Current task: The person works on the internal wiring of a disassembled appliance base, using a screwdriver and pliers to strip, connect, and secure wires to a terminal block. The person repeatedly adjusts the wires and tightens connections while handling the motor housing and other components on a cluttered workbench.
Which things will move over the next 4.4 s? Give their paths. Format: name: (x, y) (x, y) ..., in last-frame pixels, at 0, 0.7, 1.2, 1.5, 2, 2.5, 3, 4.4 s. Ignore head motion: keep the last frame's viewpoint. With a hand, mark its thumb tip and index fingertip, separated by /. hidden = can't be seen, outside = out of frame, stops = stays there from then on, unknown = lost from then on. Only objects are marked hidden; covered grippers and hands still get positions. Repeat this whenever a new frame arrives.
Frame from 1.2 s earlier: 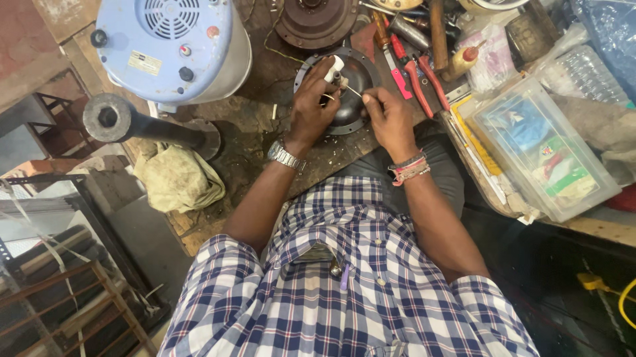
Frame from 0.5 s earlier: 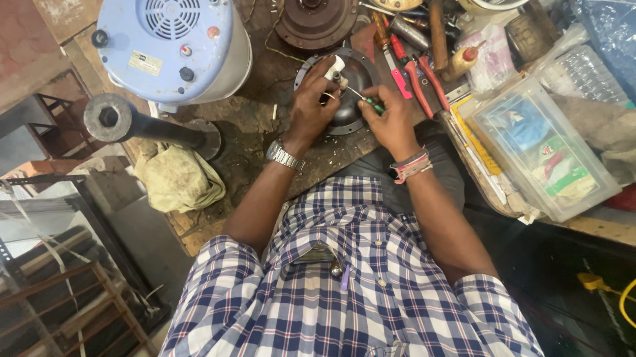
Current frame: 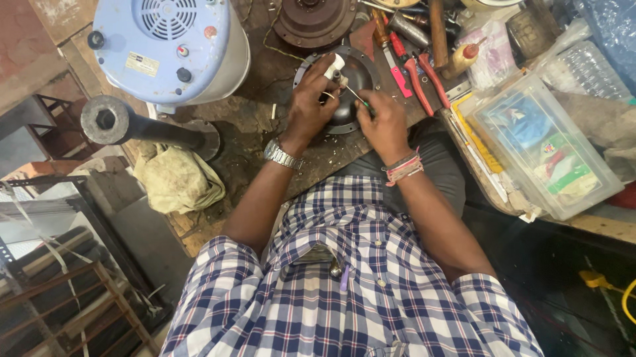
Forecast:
small green-handled screwdriver: (363, 100) (375, 104) (355, 113) (354, 110) (357, 108) (357, 100) (378, 101) (370, 105)
left hand: (338, 91)/(335, 86) (335, 98)/(332, 94) (322, 113)/(325, 101) (330, 117)/(335, 110) (340, 122)/(341, 112) (336, 110)/(331, 109) (330, 102)/(326, 103) (338, 94)/(333, 95)
right hand: (358, 104)/(362, 96) (373, 95)/(370, 100) (341, 119)/(342, 111) (338, 116)/(337, 111) (346, 118)/(349, 112) (345, 109)/(356, 105) (363, 107)/(366, 99) (365, 114)/(366, 94)

